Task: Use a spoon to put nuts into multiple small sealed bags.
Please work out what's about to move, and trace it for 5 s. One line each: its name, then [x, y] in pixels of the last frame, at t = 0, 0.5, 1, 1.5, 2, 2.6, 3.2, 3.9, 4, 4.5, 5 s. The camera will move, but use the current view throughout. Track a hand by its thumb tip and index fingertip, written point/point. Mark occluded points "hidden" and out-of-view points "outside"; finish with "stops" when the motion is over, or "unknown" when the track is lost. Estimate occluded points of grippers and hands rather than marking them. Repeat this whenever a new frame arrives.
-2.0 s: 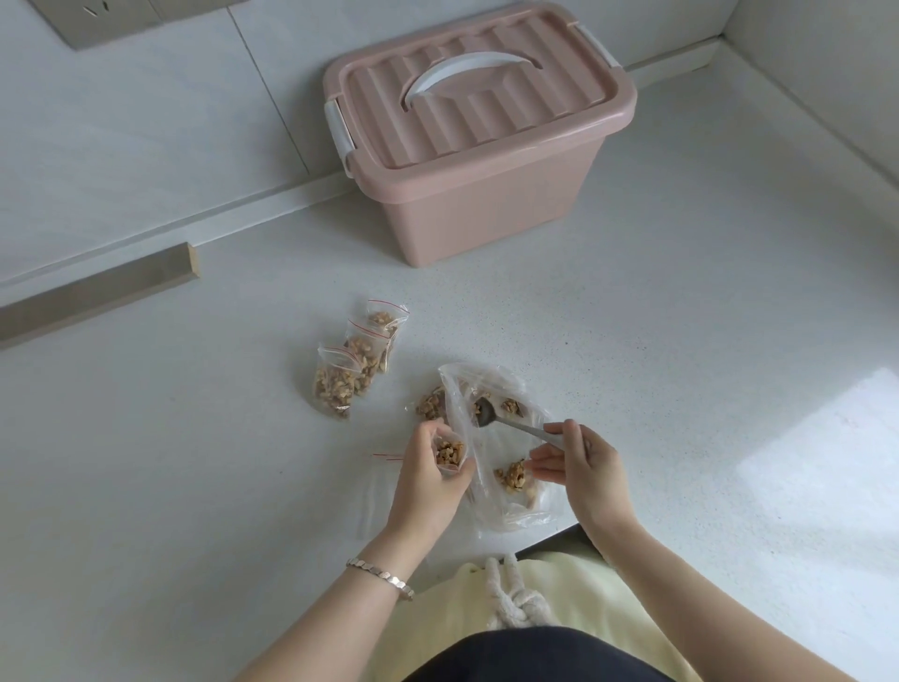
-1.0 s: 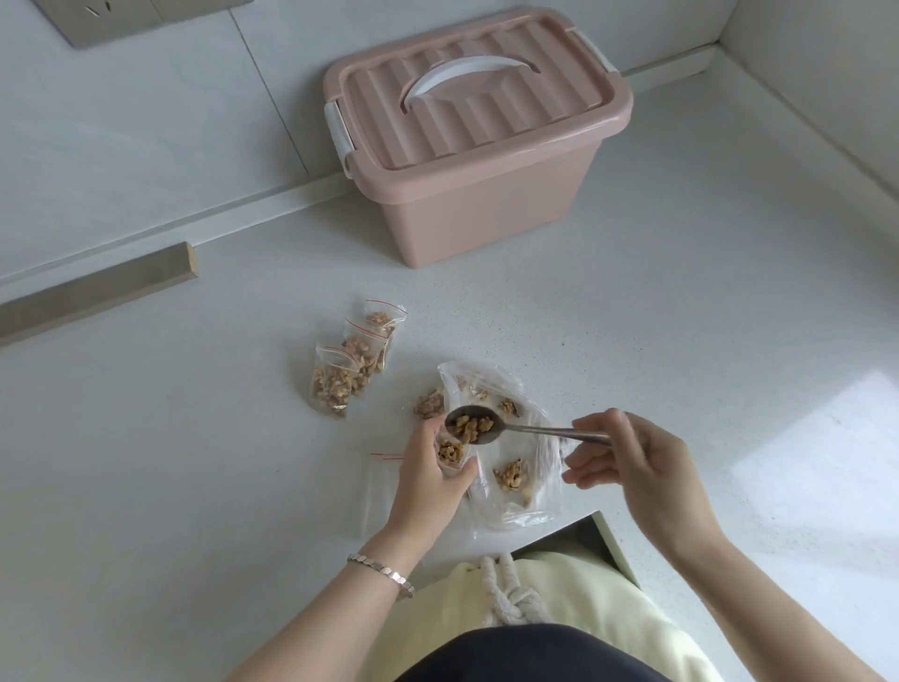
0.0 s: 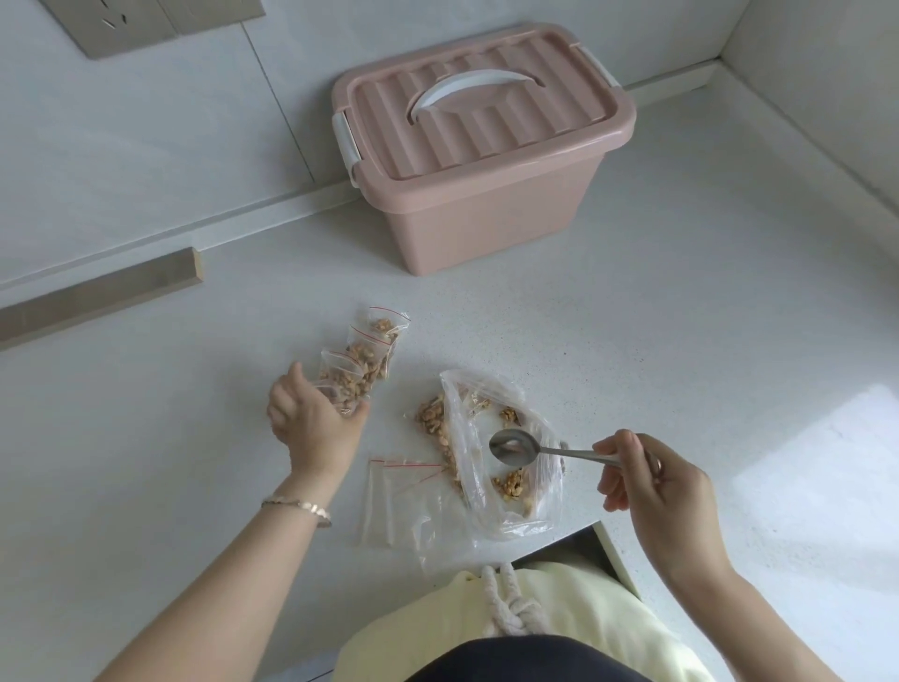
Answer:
metal spoon: [569, 453] [587, 413] [600, 386] [549, 364] [566, 394] [568, 385] [629, 434] [704, 493] [706, 503] [662, 462] [679, 461]
large clear plastic bag of nuts: [496, 454] [499, 455] [506, 441] [521, 433] [538, 441] [533, 437] [528, 408] [540, 393] [541, 396] [535, 425] [527, 439]
small clear zip bag: [329, 398] [323, 415] stops
left hand: [367, 403]/[299, 370] [471, 423]/[435, 414] [448, 389]/[443, 398] [479, 385]/[464, 406] [508, 403]/[510, 410] [510, 399]/[505, 400] [502, 373]/[491, 351] [454, 385]/[465, 387] [454, 384]/[464, 387] [521, 428]/[493, 402] [449, 448]/[479, 422]
right hand: [623, 432]/[591, 457] [525, 386]/[519, 379] [469, 385]/[466, 370] [519, 370]/[539, 374] [521, 431]/[505, 363] [553, 389]/[523, 354] [572, 353]/[567, 351] [610, 405]/[593, 408] [577, 404]/[576, 400] [559, 417]/[529, 376] [558, 481]/[560, 449]

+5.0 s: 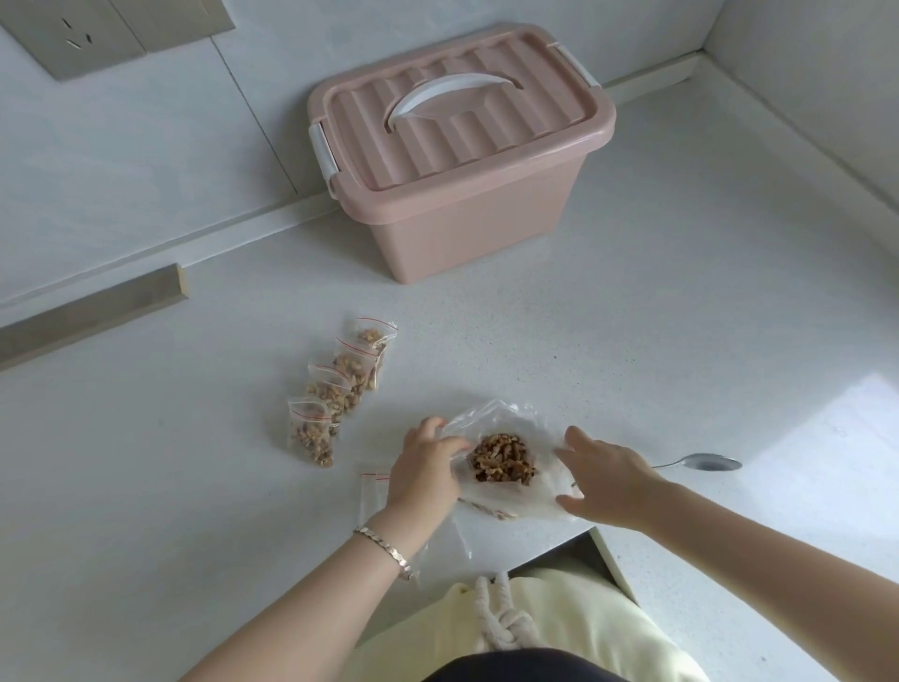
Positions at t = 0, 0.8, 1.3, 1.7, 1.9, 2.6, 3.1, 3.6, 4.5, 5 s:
metal spoon: [671, 464] [696, 486] [548, 474] [584, 534] [581, 525] [571, 493] [572, 480] [577, 476] [682, 530] [610, 444]
small clear zip bag: [444, 546] [444, 546] [420, 526] [464, 452] [486, 433] [507, 462] [496, 476] [506, 460] [508, 486] [447, 480]
left hand: [440, 459]/[470, 431] [406, 471]/[395, 443] [405, 477]/[402, 472] [471, 442]/[475, 417] [481, 425]/[470, 440] [504, 452]/[516, 456] [515, 466]/[523, 493] [485, 463]/[486, 496] [543, 494]/[514, 442] [484, 473]/[453, 453]
right hand: [551, 489]/[553, 455] [551, 437]/[551, 405] [513, 463]/[501, 450] [475, 440]/[485, 443] [509, 426]/[503, 424] [512, 463]/[489, 445] [497, 465]/[487, 469] [515, 455]/[512, 472] [517, 455]/[522, 469] [648, 396]/[612, 436]

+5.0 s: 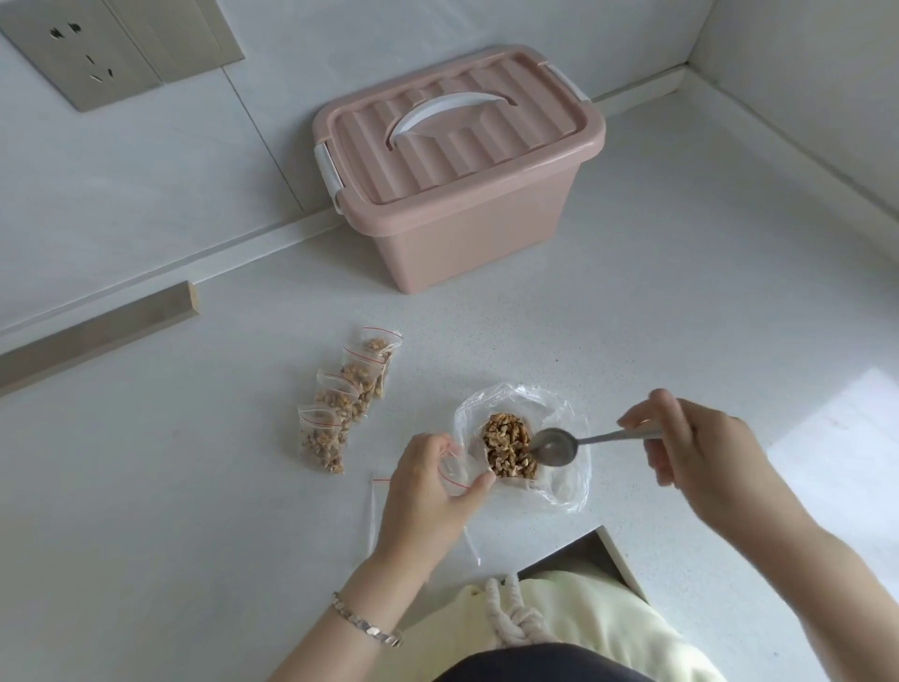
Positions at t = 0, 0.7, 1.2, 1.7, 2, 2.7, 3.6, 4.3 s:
metal spoon: [611, 437] [587, 460] [575, 470] [589, 444] [584, 434] [581, 449] [608, 443] [608, 451]
small clear zip bag: [455, 475] [479, 481] [469, 481] [477, 459] [485, 449] [498, 451] [487, 450] [428, 456]
left hand: [490, 472]/[460, 454] [518, 491]/[495, 477] [505, 492]/[482, 476] [519, 469]/[478, 434] [531, 457]/[488, 437] [542, 448]/[512, 427] [531, 449]/[511, 426] [465, 454]/[429, 411]
right hand: [645, 389]/[613, 429] [633, 430]/[599, 458] [633, 448]/[594, 470] [669, 419]/[619, 445] [669, 407]/[614, 436] [674, 441]/[615, 459] [702, 452]/[638, 464] [680, 442]/[627, 463]

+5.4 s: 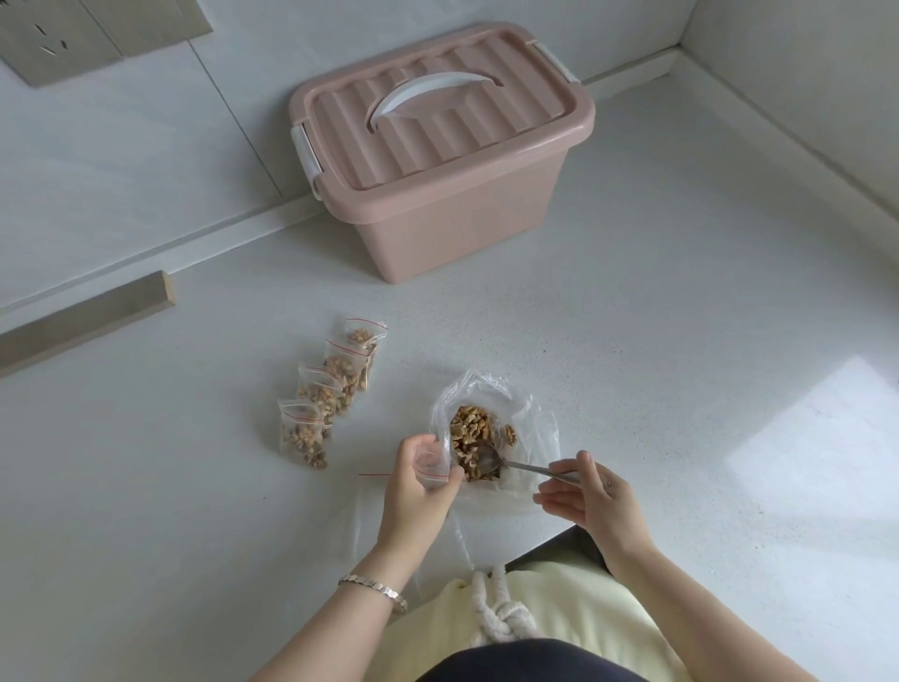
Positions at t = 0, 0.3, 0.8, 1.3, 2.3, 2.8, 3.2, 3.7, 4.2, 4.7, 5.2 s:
metal spoon: [534, 468] [540, 469] [558, 425] [556, 447] [582, 445] [565, 450] [548, 448] [522, 438] [531, 449] [536, 468] [545, 448]
small clear zip bag: [431, 464] [421, 458] [450, 438] [463, 435] [404, 456] [420, 459] [425, 456] [431, 460] [431, 459] [429, 463] [435, 457]
left hand: [461, 465]/[440, 437] [451, 464]/[430, 432] [482, 439]/[453, 405] [496, 435]/[462, 400] [436, 451]/[410, 437] [450, 466]/[418, 422] [456, 461]/[429, 431] [459, 464]/[441, 445] [462, 470]/[446, 443] [457, 472]/[444, 445] [466, 467]/[443, 437]
right hand: [577, 451]/[547, 472] [594, 450]/[560, 471] [638, 421]/[588, 437] [648, 450]/[582, 460] [620, 441]/[593, 462] [606, 440]/[575, 454] [587, 452]/[560, 467] [544, 457]/[524, 457] [558, 457]/[539, 462] [584, 452]/[553, 471] [614, 434]/[572, 453]

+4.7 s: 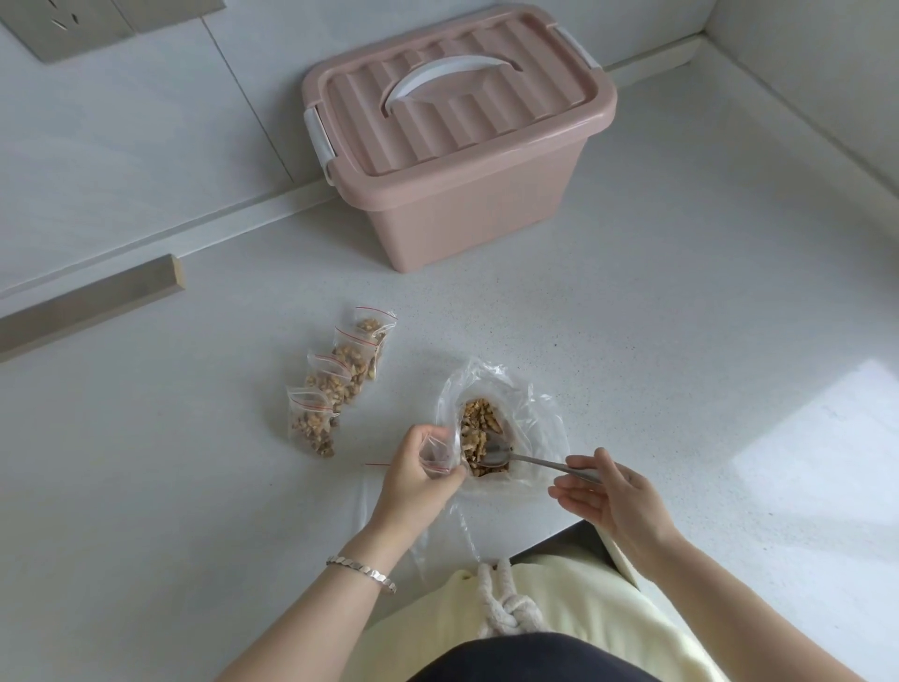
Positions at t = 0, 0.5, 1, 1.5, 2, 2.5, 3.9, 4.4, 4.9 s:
metal spoon: [545, 463] [556, 443] [549, 443] [554, 456] [536, 474] [556, 454] [540, 446] [538, 459] [562, 459]
left hand: [465, 464]/[453, 437] [474, 460]/[452, 429] [472, 466]/[455, 441] [473, 468]/[454, 446] [469, 475]/[453, 448] [473, 472]/[452, 445] [478, 470]/[458, 451] [481, 475]/[462, 449] [472, 467]/[449, 441]
right hand: [595, 448]/[562, 467] [627, 431]/[584, 449] [592, 438]/[565, 455] [585, 462]/[560, 477] [580, 451]/[552, 474] [627, 439]/[584, 460] [577, 440]/[551, 451] [583, 446]/[551, 459] [622, 446]/[586, 463]

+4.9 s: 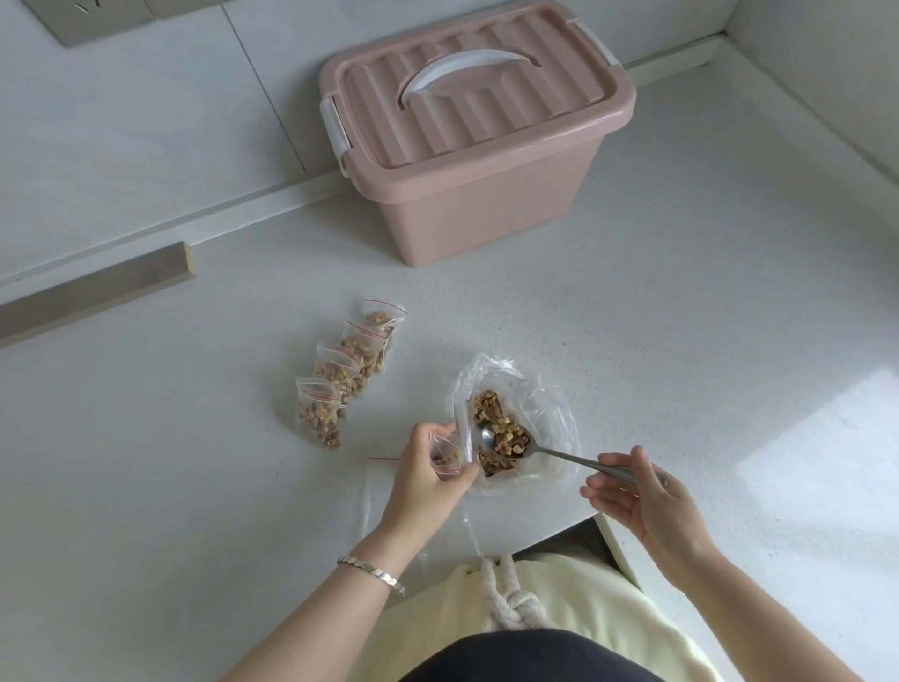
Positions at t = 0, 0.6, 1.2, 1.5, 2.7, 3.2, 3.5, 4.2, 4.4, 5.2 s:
metal spoon: [569, 457] [532, 452] [491, 470] [497, 474] [554, 450] [535, 466] [551, 466] [533, 447] [524, 441] [582, 448]
small clear zip bag: [445, 454] [460, 467] [461, 463] [456, 462] [442, 465] [442, 463] [443, 463] [458, 467] [457, 461] [394, 459]
left hand: [478, 462]/[456, 436] [485, 474]/[462, 440] [488, 471]/[461, 433] [483, 461]/[454, 433] [469, 471]/[453, 447] [470, 469]/[455, 446] [468, 470]/[453, 446] [479, 471]/[460, 436] [477, 467]/[456, 434] [429, 440]/[390, 430]
right hand: [630, 446]/[593, 462] [564, 424]/[539, 453] [490, 475]/[490, 495] [511, 477]/[502, 489] [587, 455]/[572, 468] [575, 453]/[547, 472] [609, 451]/[575, 471] [575, 411]/[548, 445] [546, 404]/[527, 439] [653, 427]/[612, 451]

